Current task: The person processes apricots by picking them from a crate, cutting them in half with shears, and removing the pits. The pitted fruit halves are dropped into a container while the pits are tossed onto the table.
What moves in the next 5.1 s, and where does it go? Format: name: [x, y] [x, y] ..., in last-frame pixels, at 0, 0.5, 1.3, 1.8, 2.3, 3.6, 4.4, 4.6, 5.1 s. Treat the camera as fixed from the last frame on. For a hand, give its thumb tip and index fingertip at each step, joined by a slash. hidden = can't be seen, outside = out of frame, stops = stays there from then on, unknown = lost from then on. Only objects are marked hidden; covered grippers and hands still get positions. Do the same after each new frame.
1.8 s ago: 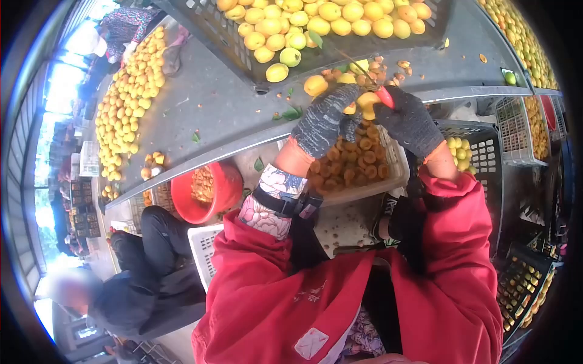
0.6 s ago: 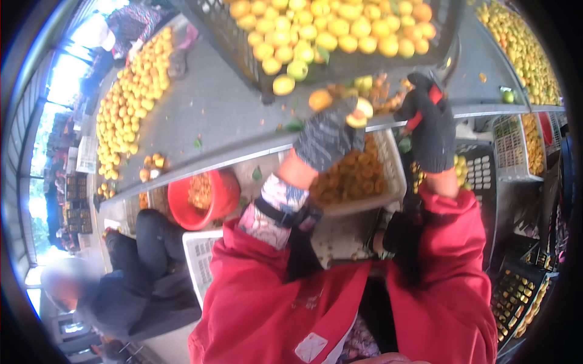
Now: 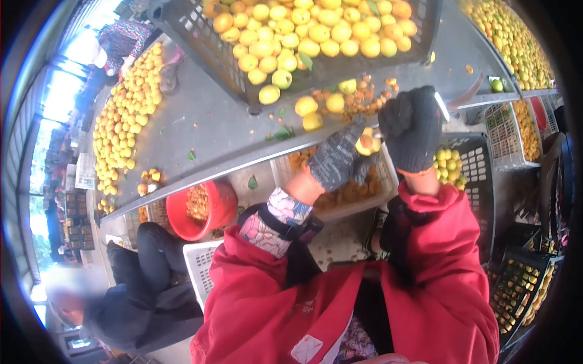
red-handled curved pitting knife: [441, 108] [431, 108] [439, 103] [407, 112] [414, 88] [387, 109] [359, 127] [356, 126] [356, 120]
yellow apricot half with pit: [368, 143] [367, 145] [373, 146] [361, 125] [370, 182] hidden hidden hidden hidden
yellow apricot: [269, 95] [269, 95] [269, 95] [269, 95] [269, 95] [316, 98] [335, 126] stops
left hand: [366, 152]/[367, 124] [368, 161]/[371, 129] [381, 156]/[384, 138] [362, 139]/[355, 118] [372, 177]/[370, 169] [314, 112]/[306, 86] [348, 148]/[343, 113] [349, 149]/[341, 110] [343, 142]/[339, 107]
right hand: [421, 88]/[415, 115] [410, 82]/[405, 114] [426, 83]/[418, 118] [374, 112]/[374, 96] [396, 89]/[403, 80] [367, 113]/[366, 101] [352, 127]/[356, 116] [350, 129]/[355, 119] [362, 143]/[346, 148]

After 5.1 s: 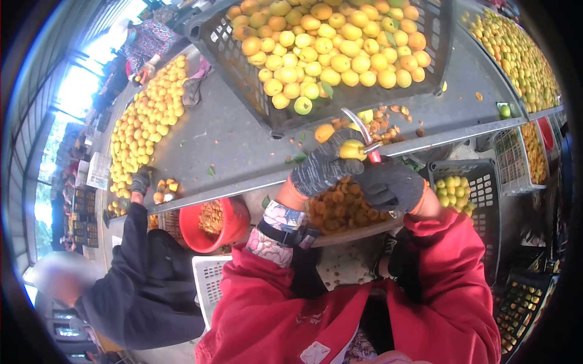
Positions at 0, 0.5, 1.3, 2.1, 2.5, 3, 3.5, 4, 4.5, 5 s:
red-handled curved pitting knife: [373, 150] [387, 146] [369, 159] [368, 160] [375, 155] [369, 157] [364, 159] [388, 146] [379, 148] [387, 145]
yellow apricot: [353, 151] [330, 137] [333, 130] [341, 131] [340, 133] [344, 130] [349, 135] [342, 137] [361, 144] [363, 141]
left hand: [359, 169]/[358, 137] [344, 144]/[342, 121] [339, 139]/[335, 117] [346, 144]/[347, 132] [343, 136]/[346, 123] [344, 131]/[353, 125] [355, 139]/[352, 127] [335, 127]/[350, 122] [362, 152]/[359, 123] [364, 144]/[364, 120]
right hand: [376, 171]/[362, 175] [374, 152]/[380, 139] [361, 170]/[366, 165] [360, 168]/[367, 153] [365, 165]/[369, 157] [359, 165]/[368, 160] [353, 167]/[361, 162] [362, 157]/[363, 147] [359, 157]/[362, 140] [370, 144]/[358, 147]

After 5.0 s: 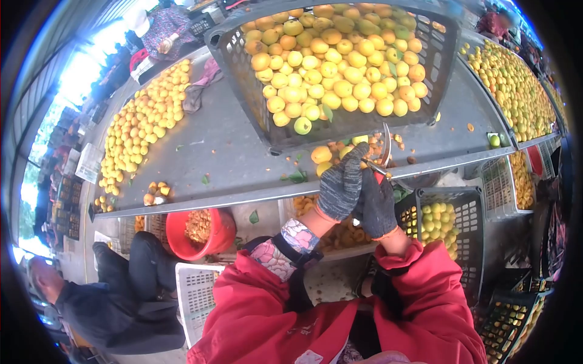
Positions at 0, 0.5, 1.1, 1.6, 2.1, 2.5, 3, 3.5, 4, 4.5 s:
red-handled curved pitting knife: [381, 170] [376, 172] [374, 164] [374, 159] [388, 149] [382, 162] [388, 155] [418, 150] [445, 159] [435, 157]
yellow apricot: [359, 165] [361, 163] hidden hidden [350, 161] [335, 150] [330, 149] [356, 162] [376, 186] [377, 192]
hollow yellow apricot half: hidden hidden hidden hidden [367, 161] [368, 175] hidden hidden hidden hidden
left hand: [359, 168]/[362, 145] [358, 164]/[360, 152] [351, 154]/[357, 148] [354, 160]/[354, 147] [357, 164]/[354, 148] [345, 158]/[338, 138] [329, 145]/[333, 139] [355, 160]/[359, 160] [379, 199]/[373, 170] [378, 198]/[377, 169]
right hand: [365, 168]/[353, 170] [359, 173]/[367, 152] [361, 164]/[351, 170] [360, 160]/[352, 165] [380, 152]/[369, 167] [371, 174]/[375, 171] [374, 161]/[377, 152] [403, 150]/[398, 140] [433, 144]/[422, 163] [417, 142]/[410, 162]

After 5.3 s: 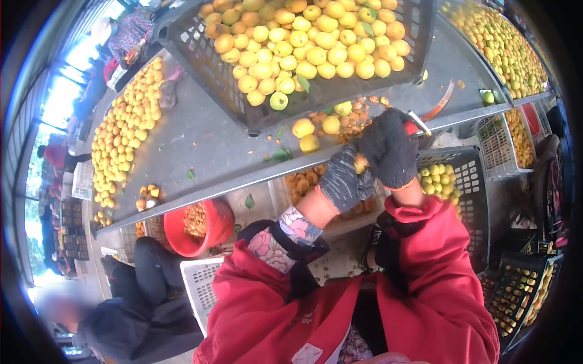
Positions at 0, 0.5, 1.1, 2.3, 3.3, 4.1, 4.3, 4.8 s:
red-handled curved pitting knife: [418, 124] [426, 119] [412, 133] [446, 126] [451, 124] [439, 120] [438, 125] [410, 133]
yellow apricot: [361, 163] [360, 165] [359, 168] [366, 149] [377, 159] [374, 161] [373, 164] [361, 168]
left hand: [370, 169]/[372, 147] [369, 158]/[365, 141] [377, 182]/[381, 156] [370, 163]/[376, 150] [376, 174]/[381, 150] [372, 170]/[371, 145] [375, 175]/[375, 149] [374, 179]/[376, 159]
right hand: [386, 111]/[389, 138] [405, 101]/[398, 126] [379, 128]/[378, 135] [416, 105]/[415, 125] [431, 104]/[421, 126] [419, 105]/[410, 125] [411, 109]/[406, 132] [376, 123]/[381, 138]

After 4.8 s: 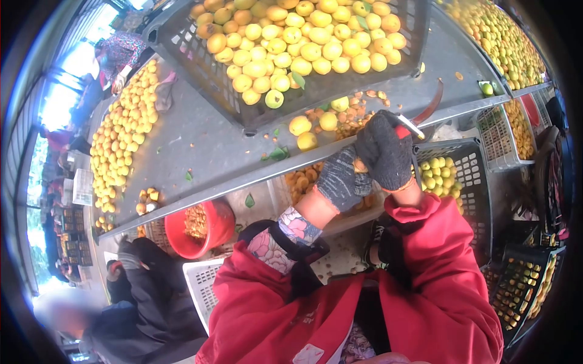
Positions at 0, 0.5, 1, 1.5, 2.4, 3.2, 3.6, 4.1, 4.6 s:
red-handled curved pitting knife: [409, 127] [435, 114] [391, 107] [414, 102] [398, 95] stops
yellow apricot: [360, 165] [358, 150] [350, 151] hidden hidden hidden hidden hidden hidden
left hand: [373, 175]/[375, 155] [367, 156]/[360, 138] [351, 144]/[357, 151] [332, 176]/[330, 168] [340, 187]/[337, 178] [346, 192]/[344, 180] [341, 191]/[336, 179] [356, 191]/[351, 179] [366, 208]/[364, 201]
right hand: [374, 118]/[379, 134] [397, 99]/[390, 113] [368, 109]/[375, 95] [391, 99]/[396, 95] [376, 93]/[382, 88] stops

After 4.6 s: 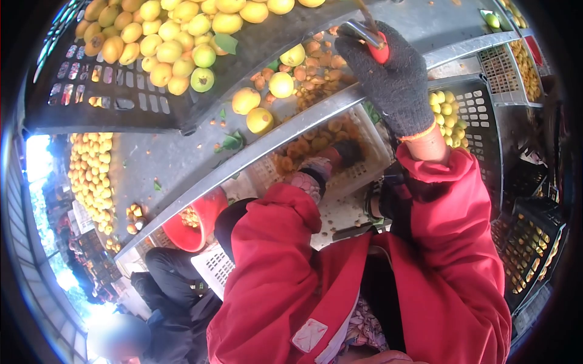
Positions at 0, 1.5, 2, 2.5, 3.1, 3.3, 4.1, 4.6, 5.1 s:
red-handled curved pitting knife: [376, 41] [371, 47] [431, 81] [418, 56] [394, 52] [376, 60] [362, 54] [317, 127] [320, 89]
orange apricot: [246, 101] [246, 101] [246, 101] [247, 98] [248, 94] [253, 96] [231, 100] [268, 132] [283, 119]
left hand: [358, 166]/[355, 155] [319, 143]/[314, 139] [326, 144]/[321, 140] [277, 125]/[255, 114] [254, 96]/[217, 88] [246, 101]/[222, 89] [226, 125]/[240, 91] [301, 159]/[278, 110] [311, 141]/[277, 93]
right hand: [341, 46]/[348, 26] [337, 52]/[349, 35] [375, 50]/[380, 31] [385, 52]/[388, 42] [370, 59]/[375, 44] [352, 70]/[359, 47] [349, 80]/[351, 60] [303, 144]/[308, 125] [293, 117]/[302, 115]

